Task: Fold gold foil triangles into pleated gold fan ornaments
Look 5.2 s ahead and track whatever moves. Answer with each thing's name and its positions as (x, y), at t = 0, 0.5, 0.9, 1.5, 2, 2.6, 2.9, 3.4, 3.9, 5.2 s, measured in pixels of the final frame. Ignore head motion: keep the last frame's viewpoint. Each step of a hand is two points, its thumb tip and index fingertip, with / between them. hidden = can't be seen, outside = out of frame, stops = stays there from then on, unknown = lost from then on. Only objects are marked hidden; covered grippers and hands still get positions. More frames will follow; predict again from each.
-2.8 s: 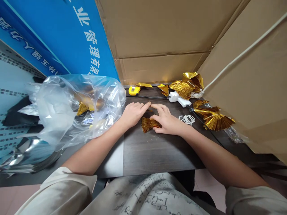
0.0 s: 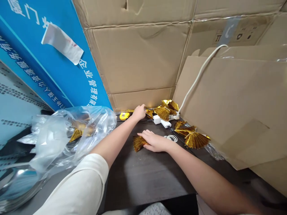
folded gold foil triangle: (149, 113) (149, 113) (138, 123) (135, 135) (134, 135) (135, 136) (135, 136) (137, 135) hidden hidden
left hand: (145, 111)/(146, 108) (145, 109)/(145, 108) (130, 120)/(131, 119) (128, 134)/(128, 135) (132, 140)/(131, 139) (131, 137)/(130, 136) (130, 137)/(127, 137) (134, 138)/(134, 135) (135, 139)/(137, 139) (134, 137)/(137, 138)
right hand: (143, 145)/(137, 135) (145, 145)/(138, 135) (147, 146)/(140, 141) (148, 149)/(140, 142) (148, 148)/(139, 142) (148, 148)/(139, 142) (147, 149)/(139, 142) (145, 150)/(139, 142) (144, 149)/(137, 139) (143, 147)/(136, 138)

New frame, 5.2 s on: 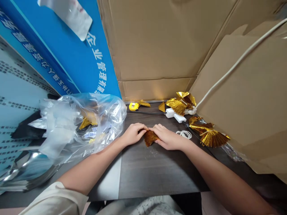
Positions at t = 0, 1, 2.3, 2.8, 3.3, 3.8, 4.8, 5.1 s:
pleated gold foil fan: (151, 137) (154, 135) (156, 137) (154, 136) (153, 136) (152, 136) (154, 136) (154, 136)
folded gold foil triangle: (144, 103) (146, 103) (148, 126) (151, 128) hidden hidden hidden hidden
folded gold foil triangle: (162, 107) (162, 107) (162, 107) (162, 107) (162, 107) (162, 107) (163, 106) (157, 103)
left hand: (145, 130)/(148, 131) (141, 106)/(141, 105) (142, 127)/(144, 123) (147, 129)/(150, 129) (146, 128)/(149, 128) (147, 129)/(149, 129) (159, 110)/(164, 108) (155, 106)/(156, 106)

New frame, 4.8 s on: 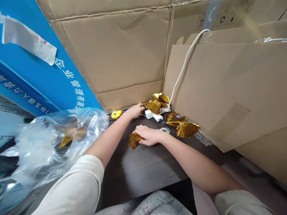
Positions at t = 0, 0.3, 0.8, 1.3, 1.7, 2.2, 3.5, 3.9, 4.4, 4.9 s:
folded gold foil triangle: (143, 110) (135, 108) (128, 135) (128, 136) (128, 136) (127, 138) (128, 130) (127, 132) hidden hidden
left hand: (140, 114)/(144, 111) (134, 112)/(135, 111) (125, 132)/(125, 132) (126, 133)/(127, 133) (126, 135)/(126, 136) (123, 136)/(123, 135) (124, 129)/(127, 127) (129, 134)/(130, 129) (128, 134)/(132, 132) (128, 135)/(129, 132)

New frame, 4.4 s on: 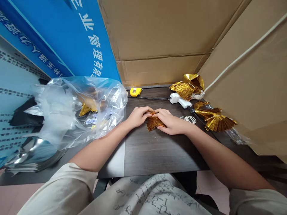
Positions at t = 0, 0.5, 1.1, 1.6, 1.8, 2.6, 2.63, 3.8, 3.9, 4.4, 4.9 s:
pleated gold foil fan: (154, 122) (154, 122) (153, 122) (148, 140) (147, 150) (152, 148) (152, 148) (159, 120) (158, 120) (158, 120) (161, 117)
white rubber band: hidden hidden hidden hidden hidden (185, 119) (185, 119) (152, 109) stops
left hand: (150, 114)/(153, 113) (149, 115)/(151, 112) (150, 114)/(151, 111) (153, 108)/(154, 108) (173, 119)/(176, 118) (181, 118)/(183, 122) (182, 117)/(183, 121) (153, 105)/(149, 103) stops
right hand: (157, 127)/(152, 120) (157, 126)/(150, 112) (157, 125)/(148, 113) (155, 139)/(144, 136) (153, 150)/(141, 147) (158, 148)/(146, 144) (158, 148)/(146, 143) (160, 125)/(153, 108) (160, 125)/(153, 108) (160, 124)/(153, 112) (162, 121)/(155, 111)

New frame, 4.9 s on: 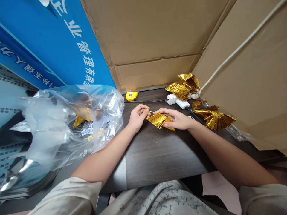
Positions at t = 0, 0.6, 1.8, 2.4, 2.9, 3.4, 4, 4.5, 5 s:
pleated gold foil fan: (161, 121) (165, 114) (157, 112) (161, 116) (161, 118) (159, 118) (159, 119) (194, 94) (199, 64)
white rubber band: (152, 113) (153, 113) (161, 114) (163, 114) (161, 116) (158, 117) (158, 118) hidden hidden
left hand: (151, 109)/(148, 109) (149, 105)/(147, 109) (156, 120)/(161, 123) (158, 119)/(161, 117) (158, 120)/(159, 118) (157, 117)/(155, 120) (157, 118)/(155, 120) (150, 112)/(151, 112) (153, 115)/(154, 115)
right hand: (162, 125)/(154, 115) (163, 119)/(158, 108) (157, 117)/(156, 105) (159, 118)/(155, 107) (161, 109)/(153, 113) (158, 112)/(153, 109) (158, 118)/(153, 112) (191, 95)/(186, 80) (198, 71)/(187, 57)

